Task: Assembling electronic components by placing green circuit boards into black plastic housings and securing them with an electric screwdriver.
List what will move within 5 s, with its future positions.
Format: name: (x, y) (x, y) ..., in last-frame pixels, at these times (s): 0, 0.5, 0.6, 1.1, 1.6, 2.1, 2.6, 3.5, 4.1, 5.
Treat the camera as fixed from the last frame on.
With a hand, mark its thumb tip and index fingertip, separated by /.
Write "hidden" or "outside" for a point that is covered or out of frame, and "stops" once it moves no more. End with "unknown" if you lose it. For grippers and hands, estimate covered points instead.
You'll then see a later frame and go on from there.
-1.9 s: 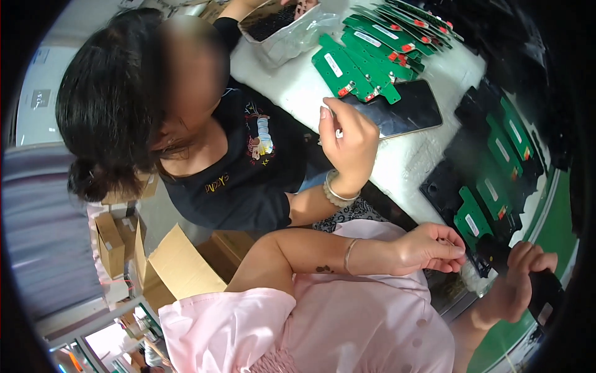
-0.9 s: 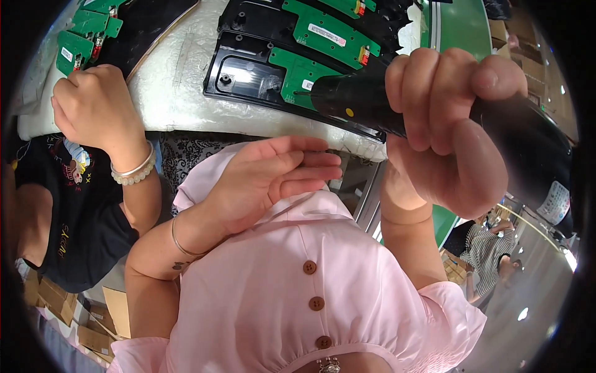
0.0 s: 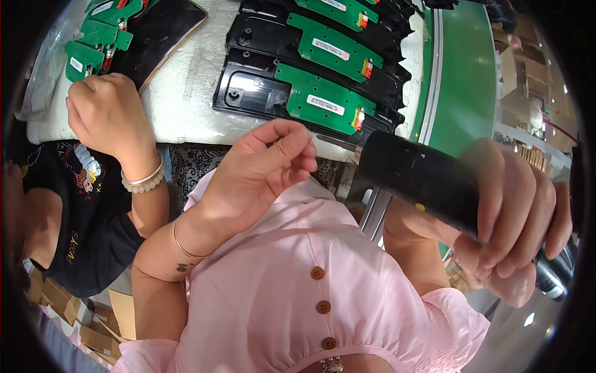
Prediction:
black electric screwdriver: (447, 196) (444, 208) (443, 211) (448, 113) (454, 106) (456, 193) (473, 104) (480, 115) (454, 196) (449, 53)
left hand: (293, 131)/(306, 135) (316, 119)/(324, 131) (316, 119)/(324, 132) (314, 137)/(341, 145) (320, 151)/(332, 152) (305, 116)/(322, 124) (343, 165)/(359, 157) (336, 155)/(351, 151) (300, 120)/(320, 126) (338, 102)/(366, 113)
right hand: (500, 263)/(539, 237) (493, 310)/(533, 275) (490, 311)/(531, 274) (478, 125)/(502, 73) (463, 109)/(470, 44) (527, 276)/(551, 234) (515, 108)/(528, 51) (514, 138)/(559, 102) (511, 301)/(551, 275) unknown

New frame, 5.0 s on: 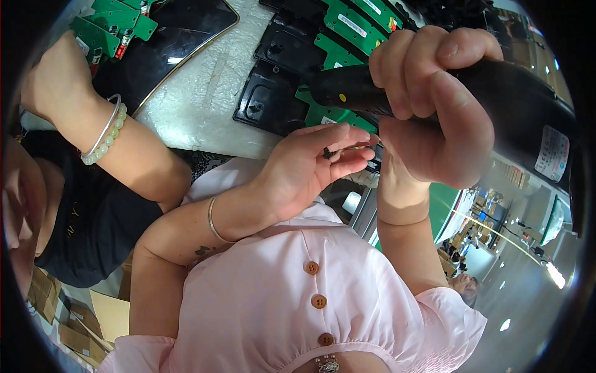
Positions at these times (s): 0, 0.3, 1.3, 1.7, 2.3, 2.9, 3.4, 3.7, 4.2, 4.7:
black electric screwdriver: (438, 98) (540, 137) (503, 98) (494, 122) (438, 123) (431, 85) stops
black housing with green circuit board: (303, 110) (303, 110) (303, 110) (303, 110) (303, 110) (303, 110) (375, 107) (320, 77) (315, 97) (321, 120)
black housing with green circuit board: (340, 23) (340, 23) (340, 23) (340, 23) (340, 23) (340, 23) (340, 23) (340, 23) (340, 23) (337, 5)
left hand: (340, 124)/(361, 135) (348, 135)/(365, 154) unknown
right hand: (437, 98)/(451, 37) (475, 131)/(487, 94) (463, 68)/(461, 47) (473, 93)/(472, 78) (455, 96)/(448, 92) (428, 98)/(436, 93) (408, 120)/(414, 85) (361, 122)/(371, 70) (360, 129)/(372, 77) (375, 34)/(379, 13)

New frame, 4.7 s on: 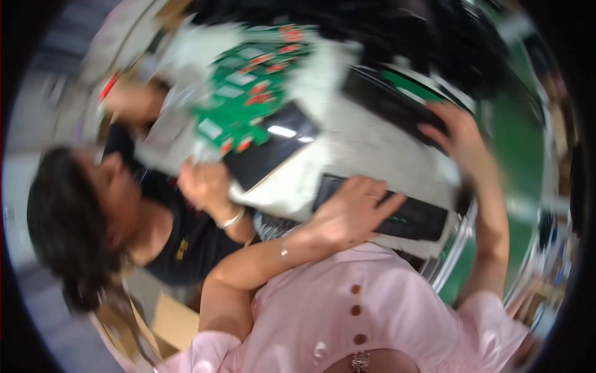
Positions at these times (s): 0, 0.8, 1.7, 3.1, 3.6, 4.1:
black housing with green circuit board: (382, 207) (400, 182) (385, 207) hidden hidden hidden
black housing with green circuit board: (396, 107) (404, 136) (391, 189) hidden hidden hidden
black plastic housing: hidden hidden hidden outside (398, 174) (408, 159)
black plastic housing: hidden hidden hidden outside (394, 190) (403, 210)
left hand: (377, 234)/(402, 194) (377, 210)/(394, 169) (366, 215)/(407, 188) outside (366, 187)/(408, 166) (380, 225)/(412, 189)
right hand: (429, 128)/(431, 106) (428, 178)/(439, 123) (406, 228)/(414, 171) (537, 245)/(542, 243) (435, 153)/(430, 138) (431, 152)/(430, 145)

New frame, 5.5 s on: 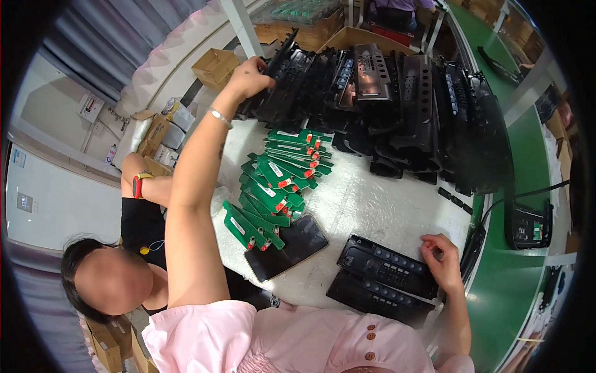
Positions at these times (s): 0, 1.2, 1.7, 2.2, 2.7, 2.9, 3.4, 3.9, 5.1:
black plastic housing: (277, 63) (404, 230) (409, 215) stops
black plastic housing: (266, 75) (360, 332) (370, 310) stops
bunch of green circuit boards: (250, 227) (250, 227) (250, 227) (250, 227) (250, 227) (250, 227) (250, 227) (231, 219) (313, 273)
left hand: (271, 82)/(261, 66) (349, 341)/(369, 337) (371, 332)/(394, 313) (370, 292)/(380, 261) (362, 265)/(351, 222) (354, 276)/(346, 233) (232, 247)/(217, 227) (237, 245)/(223, 222) (320, 283)/(345, 231)
right hand: (425, 250)/(425, 240) (454, 242)/(464, 223) (454, 263)/(460, 246) (454, 299)/(461, 277) (462, 259)/(467, 240) (449, 248)/(458, 223) (251, 234)/(258, 205) (246, 237)/(247, 205) (344, 295)/(347, 255)

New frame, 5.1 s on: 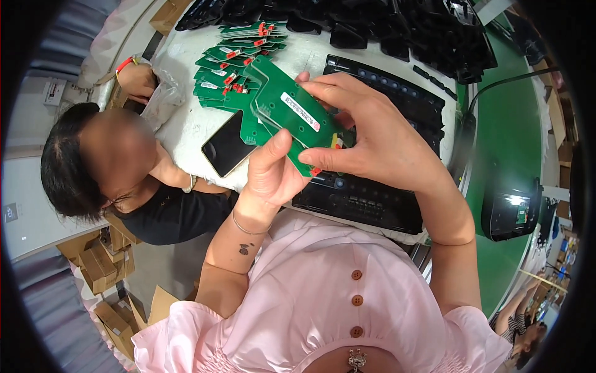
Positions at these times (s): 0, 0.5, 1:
bunch of green circuit boards: (270, 126) (293, 143) (308, 131)
green circuit board: (296, 107) (353, 77) (386, 86)
left hand: (277, 128)/(305, 79) (285, 122)/(323, 118) (306, 142)/(337, 126)
right hand: (315, 151)/(310, 99) (373, 115)/(380, 83) (404, 105)/(401, 85)

